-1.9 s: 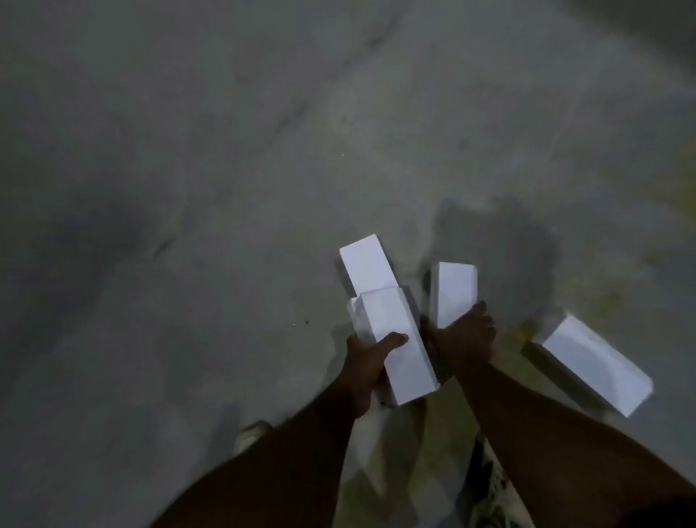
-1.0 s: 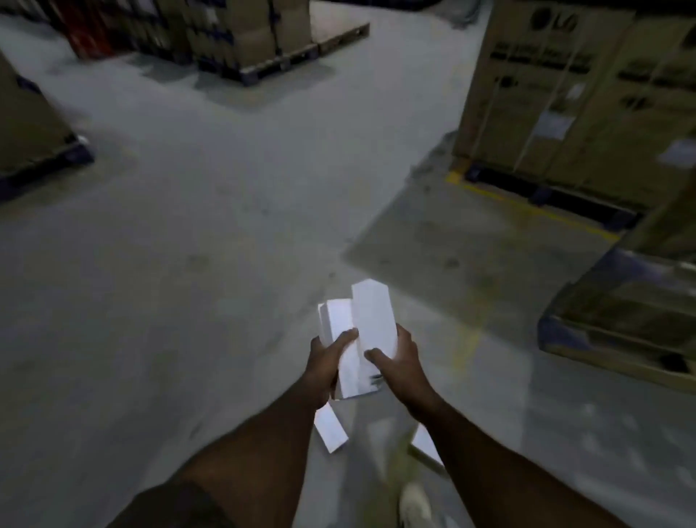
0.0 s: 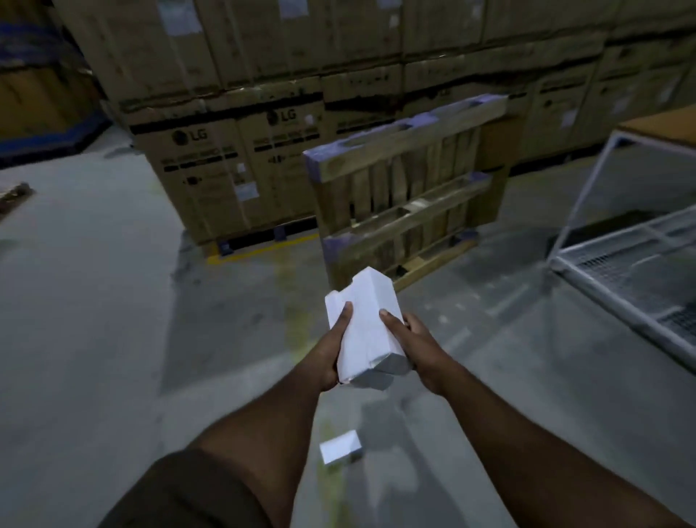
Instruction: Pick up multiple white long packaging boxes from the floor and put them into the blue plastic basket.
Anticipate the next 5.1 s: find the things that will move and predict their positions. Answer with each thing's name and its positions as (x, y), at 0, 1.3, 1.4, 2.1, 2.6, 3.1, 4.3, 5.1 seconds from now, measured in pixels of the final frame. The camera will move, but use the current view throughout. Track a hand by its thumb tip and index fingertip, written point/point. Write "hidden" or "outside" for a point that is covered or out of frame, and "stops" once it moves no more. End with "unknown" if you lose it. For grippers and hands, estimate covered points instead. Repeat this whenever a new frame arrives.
long white packaging box: (373, 324) outside outside outside outside outside outside hidden
long white packaging box: (348, 321) outside outside outside outside outside outside hidden
long white packaging box: (333, 311) outside outside outside outside outside outside outside
left hand: (353, 302)/(368, 323) outside outside outside outside outside outside outside
right hand: (381, 311)/(385, 311) outside outside outside outside outside outside outside

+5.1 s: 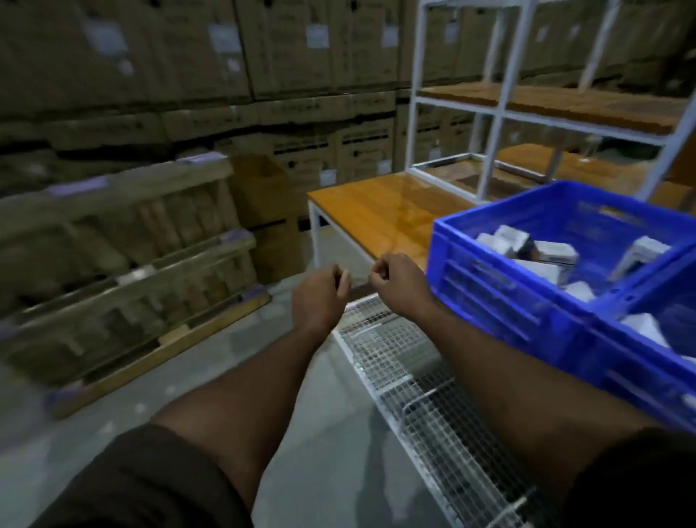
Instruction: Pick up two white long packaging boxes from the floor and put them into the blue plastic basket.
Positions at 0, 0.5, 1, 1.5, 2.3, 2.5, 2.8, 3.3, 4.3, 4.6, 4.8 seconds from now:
left hand: (345, 271)/(339, 288) (75, 414)/(81, 430) outside outside outside outside outside outside outside outside outside
right hand: (372, 276)/(375, 280) (131, 419)/(133, 425) outside outside outside outside outside outside outside outside outside

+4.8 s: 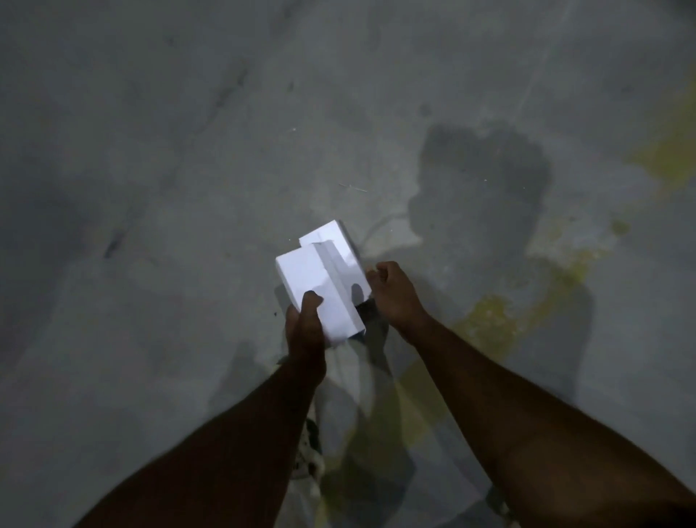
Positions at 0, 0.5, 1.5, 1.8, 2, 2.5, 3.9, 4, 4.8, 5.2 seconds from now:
long white packaging box: (341, 259) (363, 271) hidden hidden hidden hidden hidden hidden hidden hidden
right hand: (368, 268)/(376, 268) (350, 285)/(389, 273) unknown

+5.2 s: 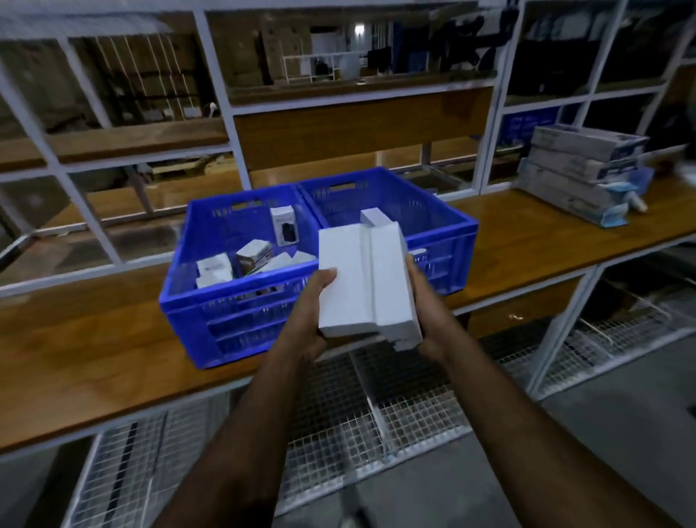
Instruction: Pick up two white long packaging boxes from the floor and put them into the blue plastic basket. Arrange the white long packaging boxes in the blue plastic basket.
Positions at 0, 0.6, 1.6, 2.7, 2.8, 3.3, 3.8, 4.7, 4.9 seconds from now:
long white packaging box: (393, 283) (410, 203) (405, 235) (383, 249) (383, 249) (378, 219) (349, 175) (350, 184) (361, 195)
long white packaging box: (346, 280) (374, 215) (377, 254) hidden hidden (382, 247) stops
left hand: (337, 275)/(350, 279) (371, 197)/(357, 197) (379, 227)/(361, 227) (353, 201)/(352, 207) (352, 200)/(352, 205) (337, 183)/(340, 187) (344, 173)/(338, 183) (351, 180)/(341, 182) (361, 187)/(354, 182)
right hand: (405, 258)/(379, 266) (402, 181)/(410, 183) (383, 213)/(384, 211) (361, 230)/(367, 226) (363, 233)/(369, 227) (372, 193)/(373, 191) (365, 176)/(365, 178) (353, 181)/(350, 191) (361, 178)/(359, 182)

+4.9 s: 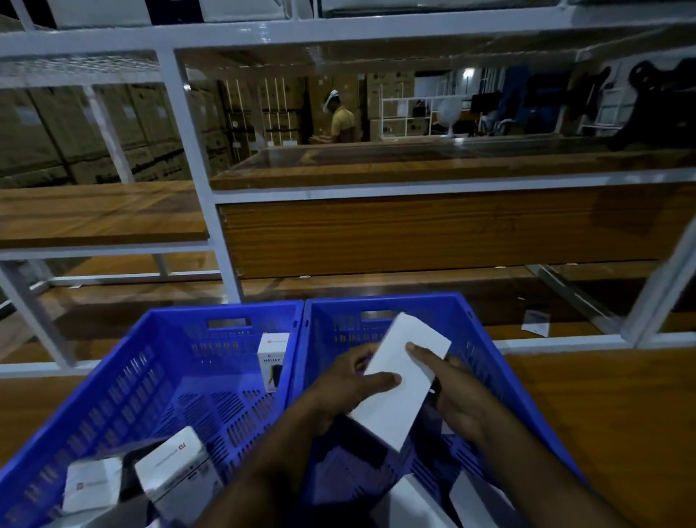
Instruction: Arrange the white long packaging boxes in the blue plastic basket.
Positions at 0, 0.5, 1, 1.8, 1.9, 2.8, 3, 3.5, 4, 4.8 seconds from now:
long white packaging box: (399, 380) (383, 371) (366, 360) (326, 380) (327, 380) (373, 411) (375, 408) (403, 470) stops
long white packaging box: (411, 506) (411, 506) (411, 506) (411, 506) (411, 506) (411, 506) (411, 506) (411, 506) outside (410, 457)
left hand: (401, 371)/(393, 344) (388, 341)/(397, 346) (380, 346)/(379, 355) (344, 350)/(361, 359) (345, 350)/(362, 357) (390, 416)/(377, 409) (399, 426)/(385, 408) (357, 339)/(363, 348) (322, 352)/(329, 354) (348, 357)/(345, 355)
right hand: (406, 346)/(403, 342) (435, 331)/(434, 334) (424, 342)/(428, 341) (401, 337)/(383, 342) (396, 340)/(383, 343) (403, 418)/(410, 405) (404, 410)/(413, 404) (415, 441)/(430, 437) outside/(379, 477) (397, 396)/(389, 387)

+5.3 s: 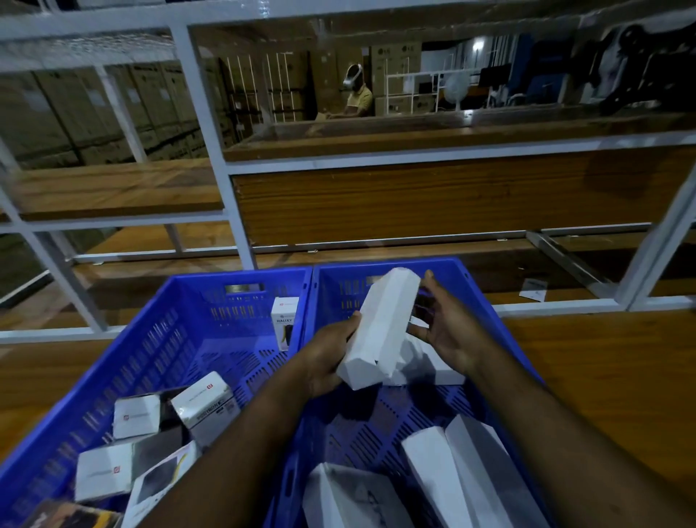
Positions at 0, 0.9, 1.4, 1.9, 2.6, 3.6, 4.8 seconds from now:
long white packaging box: (380, 328) (371, 316) (379, 315) (355, 347) (355, 353) (352, 344) (355, 337)
left hand: (360, 315)/(377, 327) (378, 311)/(352, 304) (383, 327)/(356, 298) (318, 304)/(293, 279) (323, 313)/(322, 301) (339, 319)/(338, 304) (394, 370)/(398, 353)
right hand: (423, 275)/(402, 278) (387, 306)/(383, 305) (384, 331)/(386, 310) (355, 350)/(368, 357) (363, 362)/(371, 375) (349, 398)/(335, 373) (440, 452)/(455, 423)

